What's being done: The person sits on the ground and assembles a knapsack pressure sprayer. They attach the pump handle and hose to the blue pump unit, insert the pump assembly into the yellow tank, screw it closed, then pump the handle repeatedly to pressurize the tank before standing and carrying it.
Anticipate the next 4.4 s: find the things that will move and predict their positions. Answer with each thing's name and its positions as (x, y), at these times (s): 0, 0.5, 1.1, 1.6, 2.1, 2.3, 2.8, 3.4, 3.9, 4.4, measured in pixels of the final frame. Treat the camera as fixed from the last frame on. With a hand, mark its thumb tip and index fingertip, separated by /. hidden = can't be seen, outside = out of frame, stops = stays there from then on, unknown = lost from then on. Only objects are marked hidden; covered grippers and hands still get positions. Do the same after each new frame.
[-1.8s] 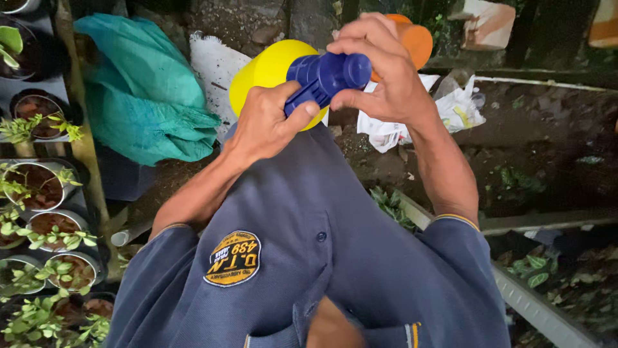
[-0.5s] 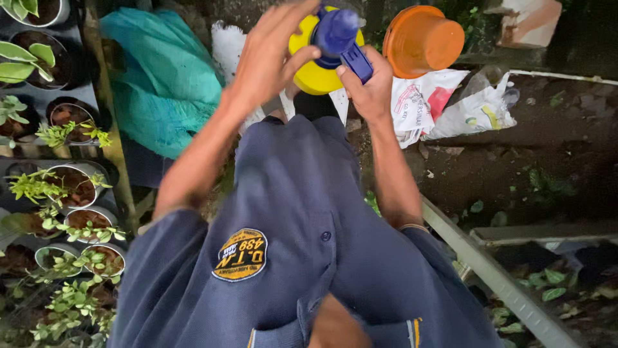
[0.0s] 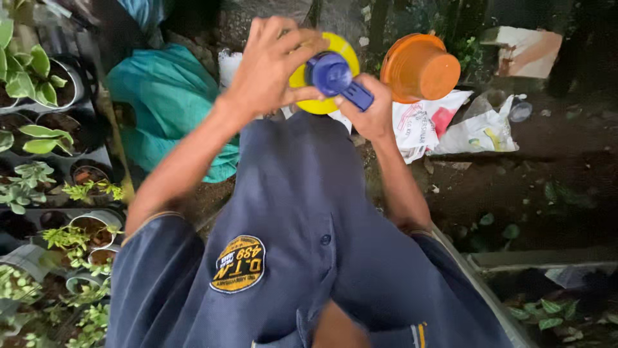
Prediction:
yellow sprayer tank: (323, 72) (361, 36) outside outside outside outside hidden hidden hidden hidden
blue sprayer pump head: (333, 75) (395, 39) outside outside outside outside hidden hidden hidden hidden
left hand: (314, 100)/(316, 42) (359, 100)/(342, 1) outside outside outside outside outside unknown
right hand: (341, 94)/(351, 94) (391, 69)/(394, 65) (430, 23)/(435, 19) outside outside outside unknown

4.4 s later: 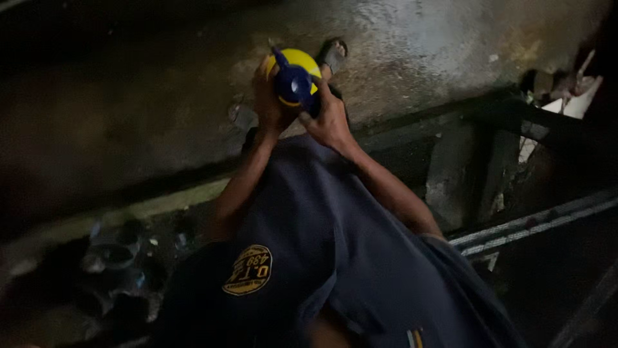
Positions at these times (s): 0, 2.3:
yellow sprayer tank: (293, 75) outside
blue sprayer pump head: (294, 85) outside
left hand: (306, 95)/(277, 66) outside
right hand: (300, 109)/(312, 73) outside

